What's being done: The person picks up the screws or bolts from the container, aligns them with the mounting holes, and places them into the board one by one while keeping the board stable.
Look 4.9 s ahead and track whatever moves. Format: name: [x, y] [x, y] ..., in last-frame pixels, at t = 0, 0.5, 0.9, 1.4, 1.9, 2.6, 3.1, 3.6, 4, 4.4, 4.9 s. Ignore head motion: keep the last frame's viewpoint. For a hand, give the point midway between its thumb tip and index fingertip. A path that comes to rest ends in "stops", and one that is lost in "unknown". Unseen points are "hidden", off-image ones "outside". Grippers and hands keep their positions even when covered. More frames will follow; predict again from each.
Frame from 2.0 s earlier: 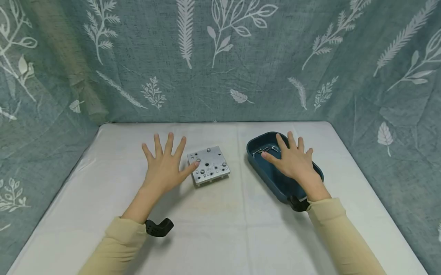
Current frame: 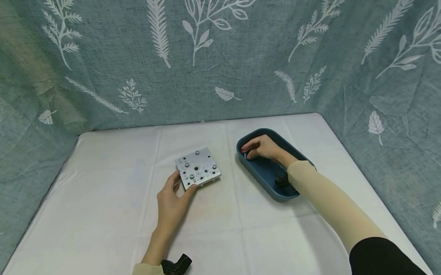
large silver bolt: hidden [247, 154] [248, 154] [249, 155] [251, 152] [251, 137] [229, 156] [210, 163] [203, 164] [200, 165] [198, 166]
right hand: [236, 152] [238, 151] [240, 150] [240, 153] [243, 149] [246, 132] [226, 150] [207, 157] [197, 159] [195, 160] [193, 162]

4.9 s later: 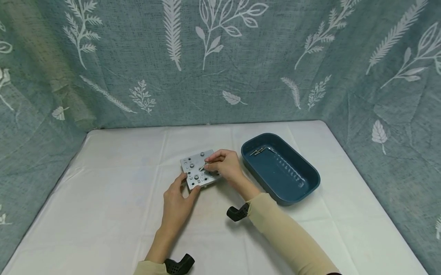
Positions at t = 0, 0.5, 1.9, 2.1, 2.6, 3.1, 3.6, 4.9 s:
right hand: [198, 162] [197, 162] [191, 169] [191, 168] [215, 140] [250, 140] [248, 149] [244, 156]

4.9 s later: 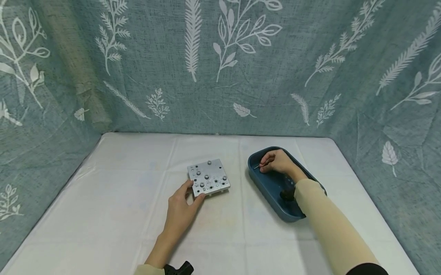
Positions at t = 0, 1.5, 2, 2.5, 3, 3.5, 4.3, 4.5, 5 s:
silver bolt: [259, 166] [267, 151] [246, 153] [220, 169] [204, 182] [198, 186] stops
right hand: [251, 166] [258, 147] [238, 150] [213, 165] [198, 177] [192, 183] [191, 184] stops

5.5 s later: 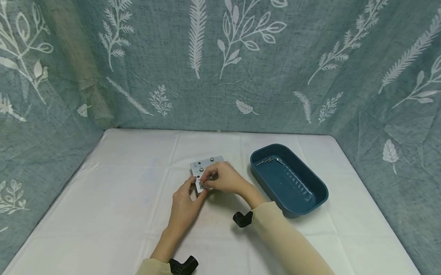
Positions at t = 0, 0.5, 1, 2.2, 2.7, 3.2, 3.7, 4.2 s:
silver bolt: hidden hidden hidden [259, 166] [260, 167] [260, 167] [265, 160] [251, 149]
right hand: [196, 180] [249, 146] [256, 160] [252, 165] [251, 165] [253, 164] [258, 156] [242, 144]

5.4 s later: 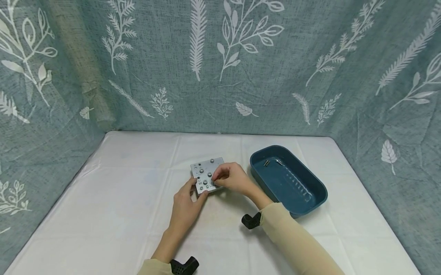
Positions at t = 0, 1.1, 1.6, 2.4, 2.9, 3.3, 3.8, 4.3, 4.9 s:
silver bolt: hidden hidden hidden [267, 165] [265, 166] [265, 166] [265, 164] [265, 162] [246, 150]
right hand: [206, 179] [232, 162] [267, 156] [258, 165] [256, 167] [255, 166] [255, 163] [255, 160] [237, 147]

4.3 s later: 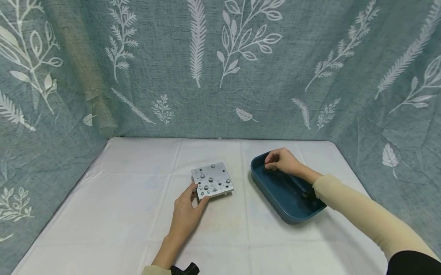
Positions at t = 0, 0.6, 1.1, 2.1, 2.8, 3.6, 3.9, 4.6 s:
silver bolt: [265, 167] [246, 155] [213, 174] [198, 180] stops
right hand: [255, 164] [238, 152] [206, 169] [189, 176] [192, 175] [262, 143] [262, 157] [257, 167]

